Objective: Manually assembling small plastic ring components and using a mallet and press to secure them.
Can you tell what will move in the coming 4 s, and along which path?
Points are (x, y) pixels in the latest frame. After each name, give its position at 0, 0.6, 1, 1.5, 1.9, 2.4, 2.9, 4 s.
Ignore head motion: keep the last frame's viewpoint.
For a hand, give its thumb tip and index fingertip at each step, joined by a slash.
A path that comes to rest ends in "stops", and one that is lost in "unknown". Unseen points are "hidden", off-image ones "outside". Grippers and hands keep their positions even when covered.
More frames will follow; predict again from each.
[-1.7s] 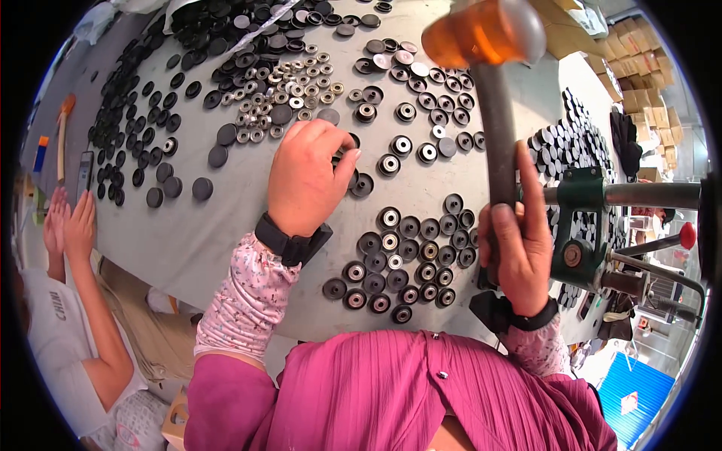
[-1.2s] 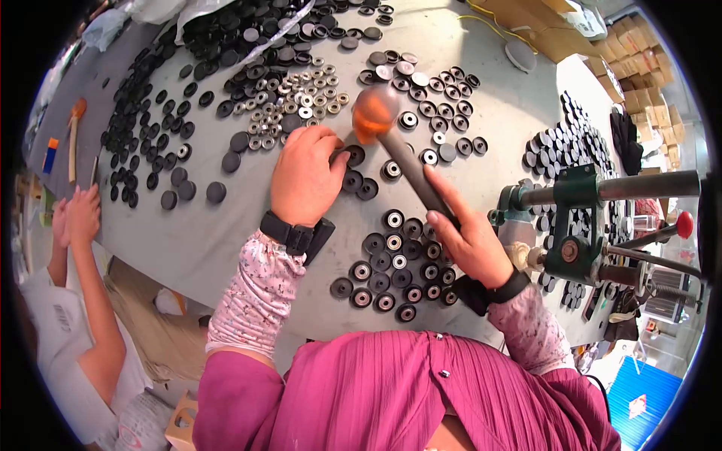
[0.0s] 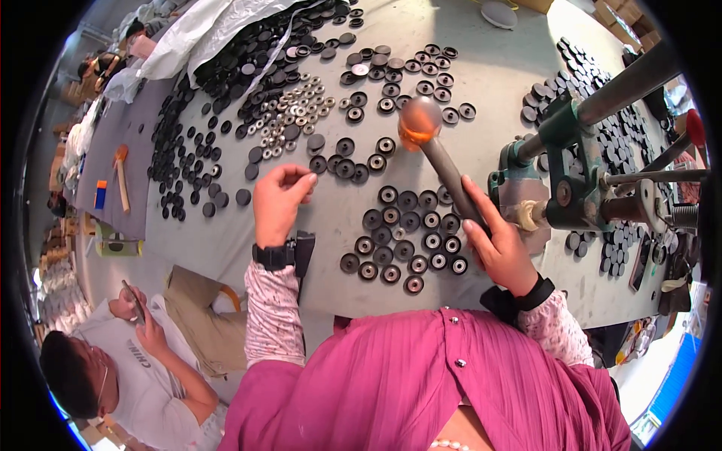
mallet with amber head and dark handle: (446, 169) (545, 276) (595, 277) stops
black plastic cap: (472, 221) (472, 221) (472, 221) (470, 224) (474, 262) (488, 261) (483, 266) (451, 301)
black cap with metal ring insert: hidden hidden hidden hidden (417, 232) (448, 275) (448, 276) hidden
left hand: (313, 178)/(309, 176) (405, 295)/(423, 255) (408, 240)/(412, 220) (422, 276)/(446, 264) (418, 255)/(421, 229) (438, 288)/(445, 266) (440, 278)/(445, 263) (445, 258)/(442, 241)
right hand: (469, 228)/(468, 181) (556, 309)/(563, 289) (598, 306)/(609, 298) (472, 244)/(466, 223) (476, 270)/(474, 248) (489, 276)/(486, 248) (489, 272)/(492, 246) (468, 223)/(456, 210)

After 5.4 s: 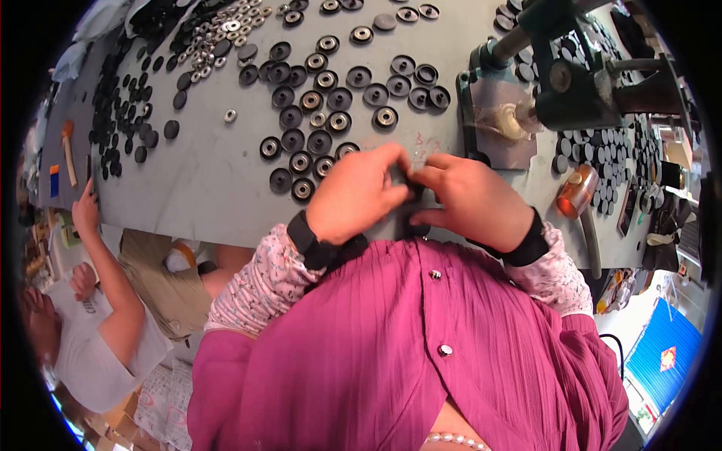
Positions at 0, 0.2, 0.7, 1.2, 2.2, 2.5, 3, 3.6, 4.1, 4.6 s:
black plastic cap: (413, 189) (406, 205) stops
black plastic cap: (438, 98) (441, 95) (428, 162) (421, 162) (392, 162) (390, 159) (387, 159) (398, 165) (408, 170) (408, 170)
black plastic cap: (420, 98) (420, 98) (420, 98) (420, 98) (420, 98) (420, 98) (407, 137) (405, 129) (415, 126) (389, 134)
black cap with metal ring insert: (386, 117) (387, 115) (398, 167) (397, 168) (392, 164) (390, 161) hidden hidden hidden hidden
left hand: (407, 189)/(405, 170) (395, 144)/(383, 124) (393, 175)/(394, 146) (379, 168)/(389, 155) (392, 172)/(390, 153) (393, 166)/(390, 150) (401, 164)/(398, 158) (401, 168)/(394, 159) (380, 146)/(381, 129) (384, 140)/(373, 129)
right hand: (427, 196)/(423, 171) (450, 109)/(456, 103) (441, 182)/(437, 148) (430, 178)/(415, 146) (403, 159)/(404, 150) (400, 156)/(400, 146) (419, 136)/(413, 120) (426, 149)/(410, 124) (426, 148)/(418, 116) (396, 150)/(390, 135)

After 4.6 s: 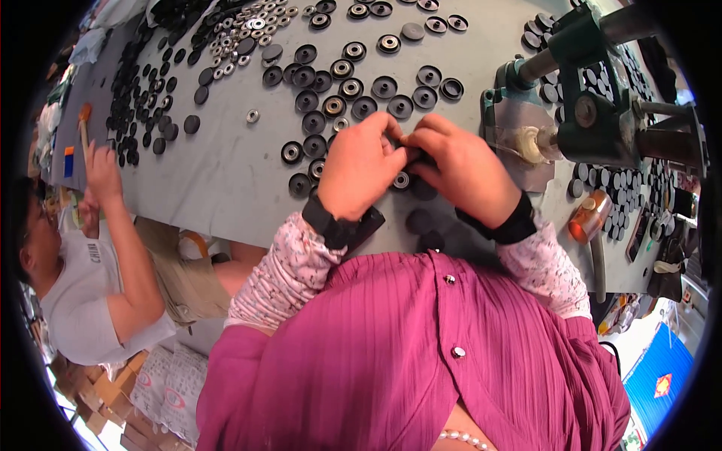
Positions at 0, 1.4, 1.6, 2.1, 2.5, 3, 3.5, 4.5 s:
black plastic cap: (413, 153) (403, 173) stops
black plastic cap: (400, 107) (387, 178) (396, 189) stops
black plastic cap: (424, 98) (424, 98) (424, 98) (422, 127) (416, 121) (411, 135) (371, 202) (400, 243)
black plastic cap: hidden (365, 111) (365, 111) (365, 111) (365, 111) (365, 111) (365, 111) (386, 148)
black cap with metal ring insert: hidden hidden hidden (357, 196) (384, 204) (376, 203) (372, 204) hidden
black cap with metal ring insert: hidden hidden hidden (352, 166) (352, 166) (352, 166) (352, 166) (362, 182)
left hand: (407, 155)/(396, 143) (396, 191)/(393, 176) (396, 189)/(394, 171) (357, 212)/(349, 188) (384, 219)/(380, 188) (375, 214)/(370, 185) (369, 202)/(370, 183) (374, 201)/(369, 177)
right hand: (418, 167)/(413, 151) (406, 199)/(400, 179) (407, 192)/(402, 177) (443, 135)/(434, 121) (422, 133)/(412, 116) (418, 158)/(409, 130) (386, 209)/(381, 198) (398, 141)/(407, 136)

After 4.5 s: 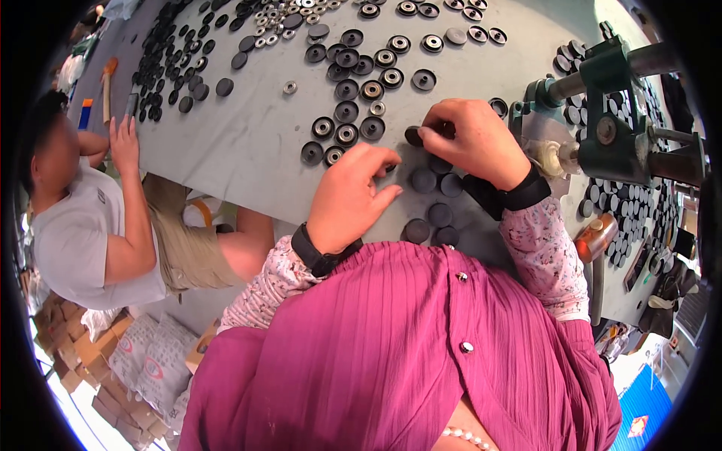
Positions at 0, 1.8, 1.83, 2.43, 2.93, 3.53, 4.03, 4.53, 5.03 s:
black plastic cap: (415, 136) (399, 197) stops
black plastic cap: (423, 80) (430, 100) (429, 107) (402, 148) (408, 151) (415, 153) (420, 155) (420, 155) hidden
black plastic cap: hidden hidden hidden hidden hidden (410, 125) (449, 102) (435, 105) (418, 109)
black cap with metal ring insert: (346, 134) (386, 159) (389, 158) (398, 152) hidden hidden hidden hidden hidden
black cap with metal ring insert: hidden hidden hidden hidden hidden (376, 126) (408, 99) (418, 112) (413, 114)
left hand: (395, 188)/(394, 162) (381, 170)/(376, 147) (386, 171)/(381, 148) (398, 154)/(392, 143) (405, 161)/(392, 158) (383, 133)/(383, 112) (406, 110)/(407, 87) (411, 115)/(409, 97) (416, 114)/(411, 108)
right hand: (426, 132)/(435, 129) (434, 109)/(432, 96) (434, 109)/(432, 98) (415, 160)/(407, 143) (414, 143)/(407, 132) (415, 137)/(423, 125) (450, 112)/(454, 96) (442, 124)/(442, 100) (427, 122)/(429, 111)

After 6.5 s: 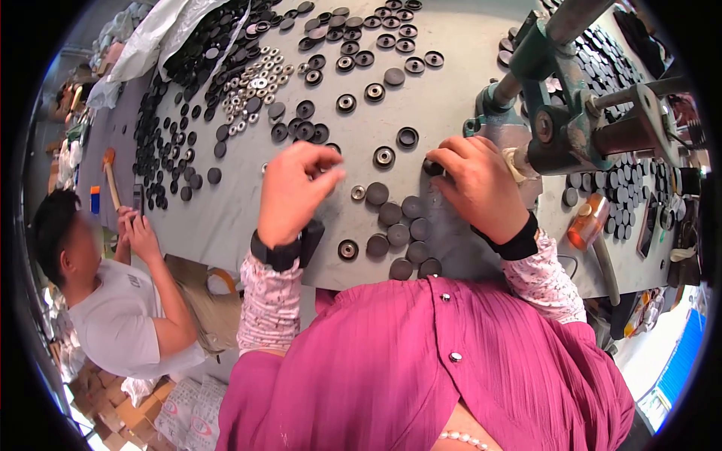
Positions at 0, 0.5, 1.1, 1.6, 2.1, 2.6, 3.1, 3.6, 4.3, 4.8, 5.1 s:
mallet with amber head and dark handle: (598, 246) (598, 246) (591, 245) (497, 226) (456, 168) (494, 158) (497, 168) (473, 174) (548, 253) (583, 214) (583, 214)
black cap with metal ring insert: (347, 249) (347, 249) (347, 249) (349, 248) (356, 233) stops
small silver metal ring: (358, 193) (374, 172) (406, 140) (410, 137) (409, 133) (408, 129) (399, 130) (411, 141) stops
left hand: (338, 178)/(335, 158) (372, 180)/(369, 175) (403, 140)/(400, 134) (347, 242)/(338, 222) (332, 214)/(320, 194) (405, 147)/(400, 125) (402, 139)/(397, 124) (412, 152)/(413, 129) (415, 164)/(415, 144) (433, 182)/(435, 175) (421, 192)/(427, 181)
right hand: (446, 178)/(443, 168) (495, 237)/(492, 225) (590, 267)/(601, 248) (504, 282)/(501, 238) (483, 227)/(475, 172) (505, 227)/(514, 166) (506, 228)/(517, 176) (492, 236)/(492, 186) (562, 275)/(569, 246) (567, 269)/(576, 252) (443, 202)/(439, 166)

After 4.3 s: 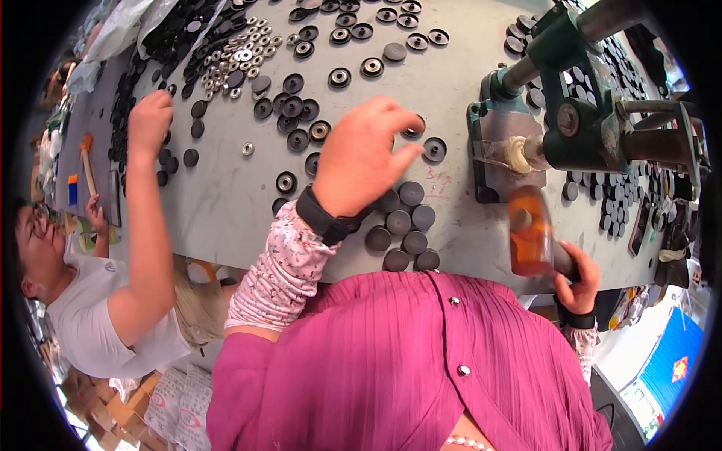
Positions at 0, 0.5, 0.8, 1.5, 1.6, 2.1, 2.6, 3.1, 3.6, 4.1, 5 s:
mallet with amber head and dark handle: (544, 246) (583, 210) stops
black plastic cap: (433, 150) (431, 148) (429, 147) (426, 145) (424, 145) (411, 125) (401, 126) (401, 126) hidden hidden hidden
black plastic cap: hidden (317, 163) (317, 163) (317, 163) (317, 163) (317, 163) (317, 163) (313, 170) (333, 154) (359, 171) (359, 171)
black cap with metal ring insert: (347, 220) (347, 220) (347, 220) (347, 220) (347, 220) (347, 220) (347, 220) (347, 220) (347, 220) (347, 220) (382, 144)
black cap with metal ring insert: (287, 182) (287, 182) (287, 182) hidden hidden hidden hidden (297, 183) (330, 179) stops
left hand: (413, 146)/(413, 125) (431, 167)/(433, 160) (420, 177)/(427, 166) (336, 150)/(327, 141) (333, 150)/(323, 141) (328, 153)/(318, 140) (303, 165)/(291, 157) (302, 199)/(288, 176) (332, 199)/(321, 171) (326, 187)/(321, 171) (338, 178)/(328, 170)
right hand: (557, 269)/(566, 240) (565, 265)/(576, 248) (442, 189)/(440, 150) (442, 155)/(440, 134) (436, 165)/(431, 134) (426, 141)/(421, 114) (394, 194)/(367, 172) (328, 176)/(323, 168) (345, 148)/(339, 137) (375, 110)/(368, 91) (399, 150)/(391, 139)

